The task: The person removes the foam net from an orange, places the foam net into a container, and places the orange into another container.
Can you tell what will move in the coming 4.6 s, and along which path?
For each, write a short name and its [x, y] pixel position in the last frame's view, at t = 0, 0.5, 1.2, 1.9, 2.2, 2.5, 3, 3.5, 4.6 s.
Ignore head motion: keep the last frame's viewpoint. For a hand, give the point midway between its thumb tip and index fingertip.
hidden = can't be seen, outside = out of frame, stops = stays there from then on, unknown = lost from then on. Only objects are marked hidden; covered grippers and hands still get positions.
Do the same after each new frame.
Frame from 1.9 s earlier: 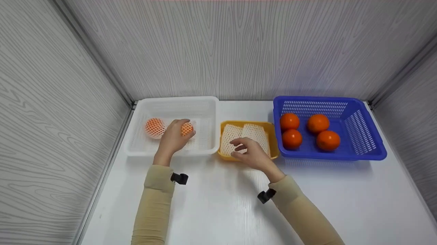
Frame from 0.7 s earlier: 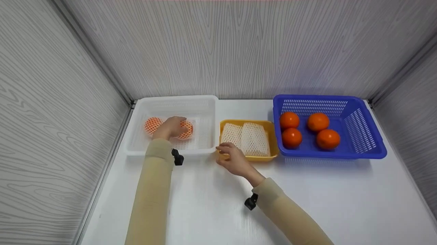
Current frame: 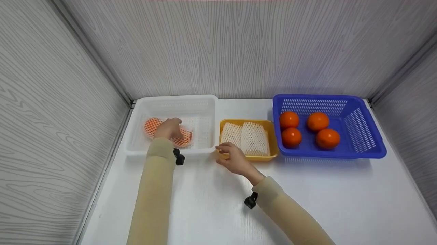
orange: [182, 136] [181, 138] [180, 140] [191, 126] [206, 127] [220, 134] [236, 144] [243, 159] [248, 176]
white foam net: [182, 136] [182, 138] [181, 140] [191, 126] [206, 127] [218, 134] [234, 146] [243, 161] [248, 178]
left hand: [179, 126] [181, 129] [181, 132] [190, 119] [203, 122] [214, 130] [232, 141] [239, 157] [246, 171]
right hand: [213, 150] [214, 150] [213, 150] [217, 148] [226, 142] [232, 140] [243, 144] [249, 154] [251, 169]

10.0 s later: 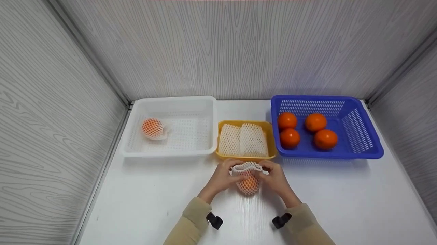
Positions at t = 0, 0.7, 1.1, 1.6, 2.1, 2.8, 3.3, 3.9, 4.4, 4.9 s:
orange: [248, 182] [248, 181] [248, 181] [247, 184] [251, 188] [252, 186] [252, 186] [252, 185] [251, 186] [261, 178]
white foam net: [248, 178] [248, 179] [248, 174] [247, 174] [245, 168] [238, 143] [240, 139] stops
left hand: [244, 167] [242, 169] [243, 170] [240, 165] [238, 160] [230, 135] [232, 124] [243, 138] stops
right hand: [250, 167] [251, 170] [251, 164] [247, 174] [246, 177] [247, 180] [247, 180] [247, 180] [247, 180] [257, 171]

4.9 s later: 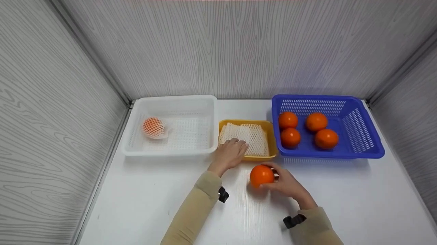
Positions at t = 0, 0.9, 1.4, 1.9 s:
orange: [262, 177] [296, 144] [305, 129] [311, 117]
left hand: [244, 140] [258, 149] [269, 153] [276, 153]
right hand: [257, 170] [292, 137] [300, 121] [306, 109]

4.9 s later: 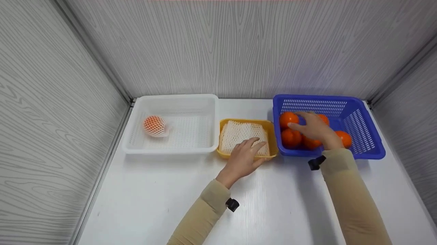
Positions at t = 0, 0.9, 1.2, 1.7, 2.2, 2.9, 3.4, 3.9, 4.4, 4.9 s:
orange: [154, 125] [154, 125] [154, 125] [154, 125] [156, 124] [155, 126] [156, 133] [156, 139] stops
white foam net: [156, 127] [156, 127] [156, 127] [156, 127] [157, 125] [157, 126] [159, 134] [158, 139] stops

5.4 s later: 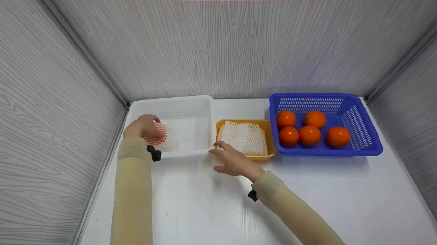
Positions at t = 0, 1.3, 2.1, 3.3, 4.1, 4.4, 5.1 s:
orange: [156, 133] [218, 136] [237, 155] [244, 181] [243, 184] [245, 186] [244, 187]
white foam net: [157, 134] [222, 136] [239, 155] [244, 177] [244, 179] [245, 182] [245, 184]
left hand: [160, 126] [216, 133] [234, 153] [240, 174] [241, 169] [239, 172] [240, 174]
right hand: [209, 157] [227, 145] [244, 148] [246, 169] stops

